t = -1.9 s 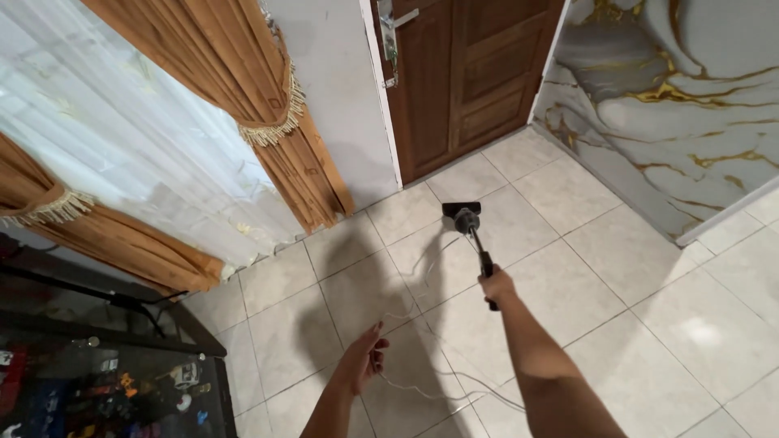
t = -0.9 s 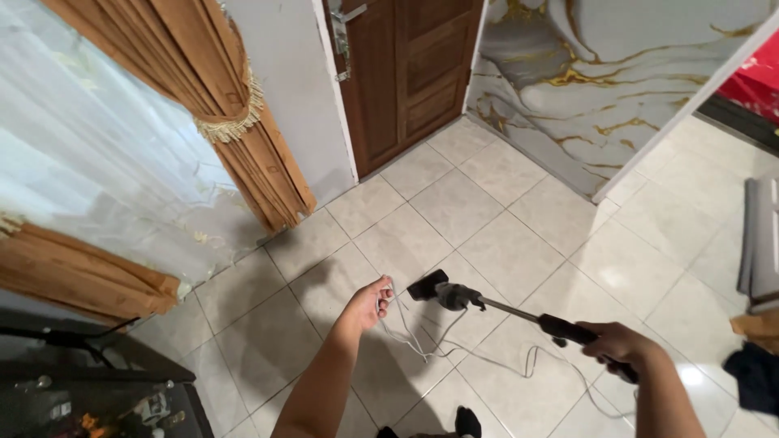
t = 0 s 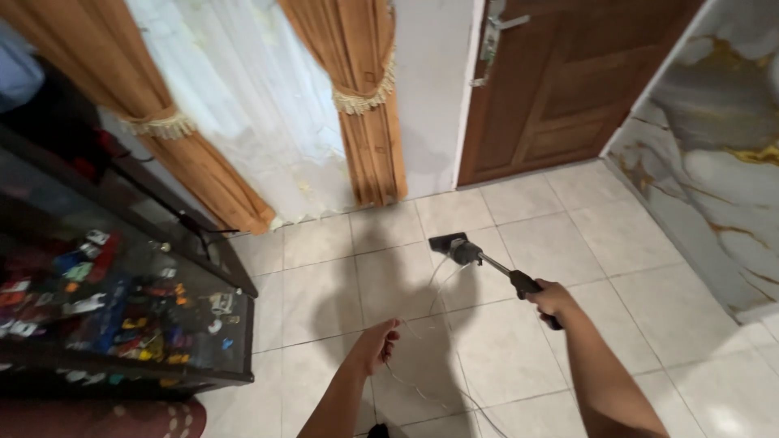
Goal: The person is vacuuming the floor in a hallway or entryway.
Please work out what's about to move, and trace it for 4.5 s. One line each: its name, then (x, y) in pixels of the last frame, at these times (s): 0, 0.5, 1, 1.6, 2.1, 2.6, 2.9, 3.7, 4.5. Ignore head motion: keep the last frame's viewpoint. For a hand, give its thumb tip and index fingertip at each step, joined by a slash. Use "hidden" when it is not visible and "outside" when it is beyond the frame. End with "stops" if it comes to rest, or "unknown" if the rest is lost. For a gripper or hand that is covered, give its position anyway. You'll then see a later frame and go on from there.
black stick vacuum cleaner: (480, 257) (444, 262) (459, 331) (479, 321) (434, 277) (380, 235) (363, 216) (425, 294) (403, 297)
thin white power cord: (389, 358) (355, 346) (367, 323) (360, 333) (348, 356) (329, 326) (328, 318) (331, 371) (319, 341)
left hand: (392, 320)/(400, 325) (360, 311)/(363, 323) (377, 284)/(378, 295) (364, 293)/(364, 306) (343, 316)/(349, 325) (329, 296)/(335, 307) (324, 293)/(332, 300) (333, 334)/(341, 343) (326, 312)/(328, 321)
right hand: (527, 299)/(526, 291) (451, 307)/(461, 304) (540, 432)/(544, 401) (620, 376)/(596, 346) (501, 304)/(498, 296) (397, 260)/(409, 258) (373, 250)/(385, 248) (493, 344)/(497, 324) (453, 339)/(463, 325)

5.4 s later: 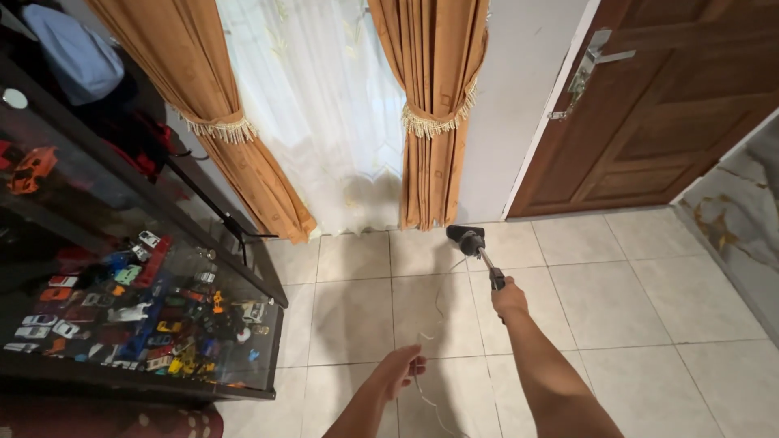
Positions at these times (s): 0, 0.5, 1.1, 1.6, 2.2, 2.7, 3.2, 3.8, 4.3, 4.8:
black stick vacuum cleaner: (480, 251) (483, 299) (513, 403) (510, 351) (435, 284) (419, 272) (431, 346) (478, 348) (425, 301) (366, 268)
thin white power cord: (416, 377) (412, 379) (398, 389) (395, 393) (387, 406) (366, 413) (369, 403) (380, 392) (389, 397) (348, 405)
left hand: (417, 346)/(421, 353) (418, 349)/(422, 362) (404, 349)/(408, 364) (395, 356)/(400, 370) (379, 370)/(385, 382) (357, 383)/(365, 390) (366, 371)/(375, 378) (378, 359)/(381, 373) (378, 364)/(383, 374) (333, 373)/(342, 384)
right hand: (494, 291)/(504, 282) (502, 356)/(515, 343) outside (644, 418)/(627, 387) (465, 320)/(474, 309) (441, 325)/(453, 301) outside/(508, 403) (644, 419)/(612, 379) (510, 339)/(499, 315) (397, 308)/(400, 300)

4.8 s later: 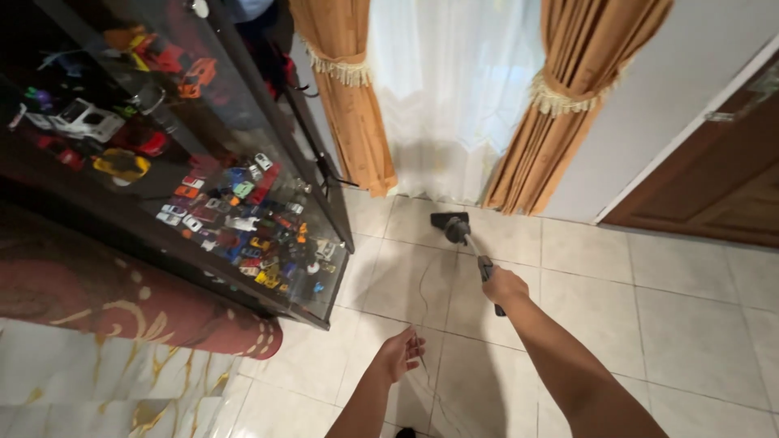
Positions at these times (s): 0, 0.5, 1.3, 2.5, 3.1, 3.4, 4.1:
black stick vacuum cleaner: (466, 237) (458, 257) (522, 330) (396, 219) (409, 231) (429, 263) (442, 282)
thin white power cord: (421, 359) (407, 361) (424, 359) (367, 331) (362, 324) (385, 337) (385, 344)
left hand: (412, 327)/(418, 339) (406, 326)/(408, 336) (420, 324)/(423, 334) (364, 299)/(367, 310) (359, 294)/(359, 306) (386, 304)/(385, 317) (386, 311)/(385, 323)
right hand: (490, 285)/(493, 278) (495, 324)/(499, 309) (691, 419)/(657, 377) (418, 259)/(423, 253) (448, 298)/(451, 273) (504, 329)/(499, 303) (541, 325)/(540, 300)

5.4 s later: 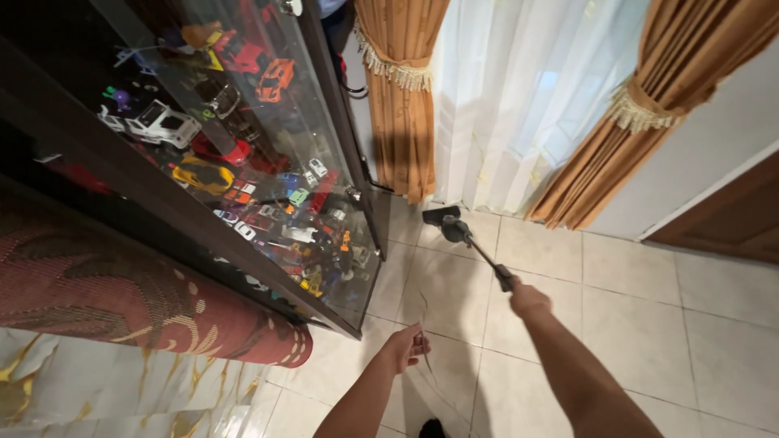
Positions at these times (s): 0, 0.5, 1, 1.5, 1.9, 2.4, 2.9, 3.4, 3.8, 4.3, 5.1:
black stick vacuum cleaner: (469, 240) (522, 296) (513, 302) (504, 254) (511, 243) (549, 301) (574, 348) (535, 281) (521, 250) (528, 284) (530, 311)
thin white power cord: (426, 356) (457, 372) (454, 378) (437, 357) (445, 358) (462, 375) (490, 406) (447, 382) (434, 366) (435, 371) (455, 387)
left hand: (420, 323)/(423, 338) (456, 333)/(457, 348) (453, 339)/(453, 354) (435, 325)/(435, 337) (441, 322)/(444, 336) (470, 343)/(473, 349) (492, 368)/(499, 379) (447, 347)/(452, 355) (438, 336)/(439, 342) (437, 335)/(443, 344) (464, 348)/(469, 359)
right hand: (515, 289)/(517, 283) (618, 351)/(605, 332) (545, 349)/(552, 340) (516, 290)/(520, 285) (534, 289)/(537, 281) (634, 377)/(625, 360) (658, 432)/(655, 411) (572, 337)/(579, 326) (545, 302)/(554, 291) (589, 354)/(589, 337) (593, 413)/(598, 386)

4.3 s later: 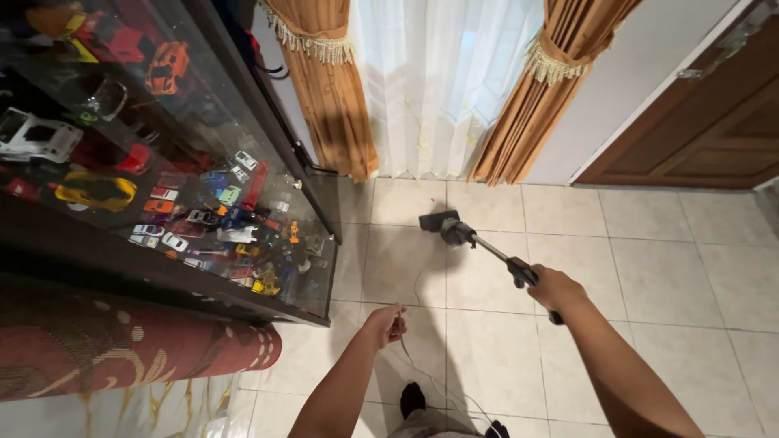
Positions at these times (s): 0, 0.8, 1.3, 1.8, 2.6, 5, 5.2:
black stick vacuum cleaner: (473, 237) (479, 263) (484, 235) (473, 227) (477, 260) (493, 244) (494, 231)
thin white power cord: (402, 337) (422, 347) (417, 347) (424, 341) (420, 358) (475, 285) (468, 280)
left hand: (398, 303)/(405, 310) (425, 310)/(432, 318) (419, 311)/(425, 317) (430, 303)/(434, 309) (424, 320)/(429, 327) (475, 238)/(473, 223) (464, 258)/(456, 245)
right hand: (533, 290)/(532, 275) (542, 341)/(545, 317) (554, 301)/(555, 281) (544, 297)/(545, 280) (532, 382)/(540, 375) (588, 354)/(589, 360) (574, 335)/(580, 331)

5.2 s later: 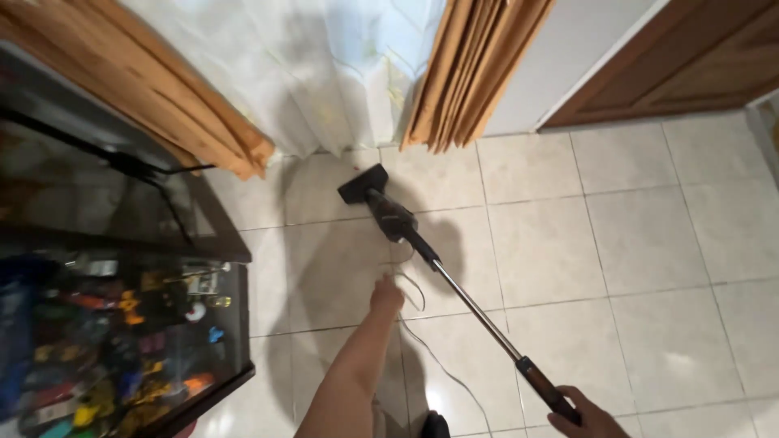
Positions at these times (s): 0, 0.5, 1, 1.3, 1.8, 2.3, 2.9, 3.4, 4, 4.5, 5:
black stick vacuum cleaner: (428, 255) (399, 264) (364, 288) (396, 288) (348, 305) (367, 300) (430, 309) (342, 264) (315, 270) (289, 242) (271, 274)
thin white power cord: (405, 322) (350, 387) (346, 429) (331, 435) outside outside outside outside (251, 420) outside outside
left hand: (396, 293)/(384, 273) (344, 379)/(336, 387) (336, 416)/(322, 417) (327, 432)/(312, 433) (315, 435)/(300, 433) outside/(292, 422) (323, 437)/outside (294, 420)/(293, 418) (267, 365)/(268, 371) (288, 393)/(291, 394) (292, 393)/(297, 389)
right hand: (551, 412)/(558, 396) (479, 400)/(491, 395) (417, 404)/(431, 401) (486, 401)/(495, 387) (378, 411)/(401, 400) (430, 427)/(446, 409) (595, 409)/(586, 389) (463, 332)/(475, 315) (456, 347)/(456, 326) (432, 276)/(427, 259) (372, 323)/(380, 312)

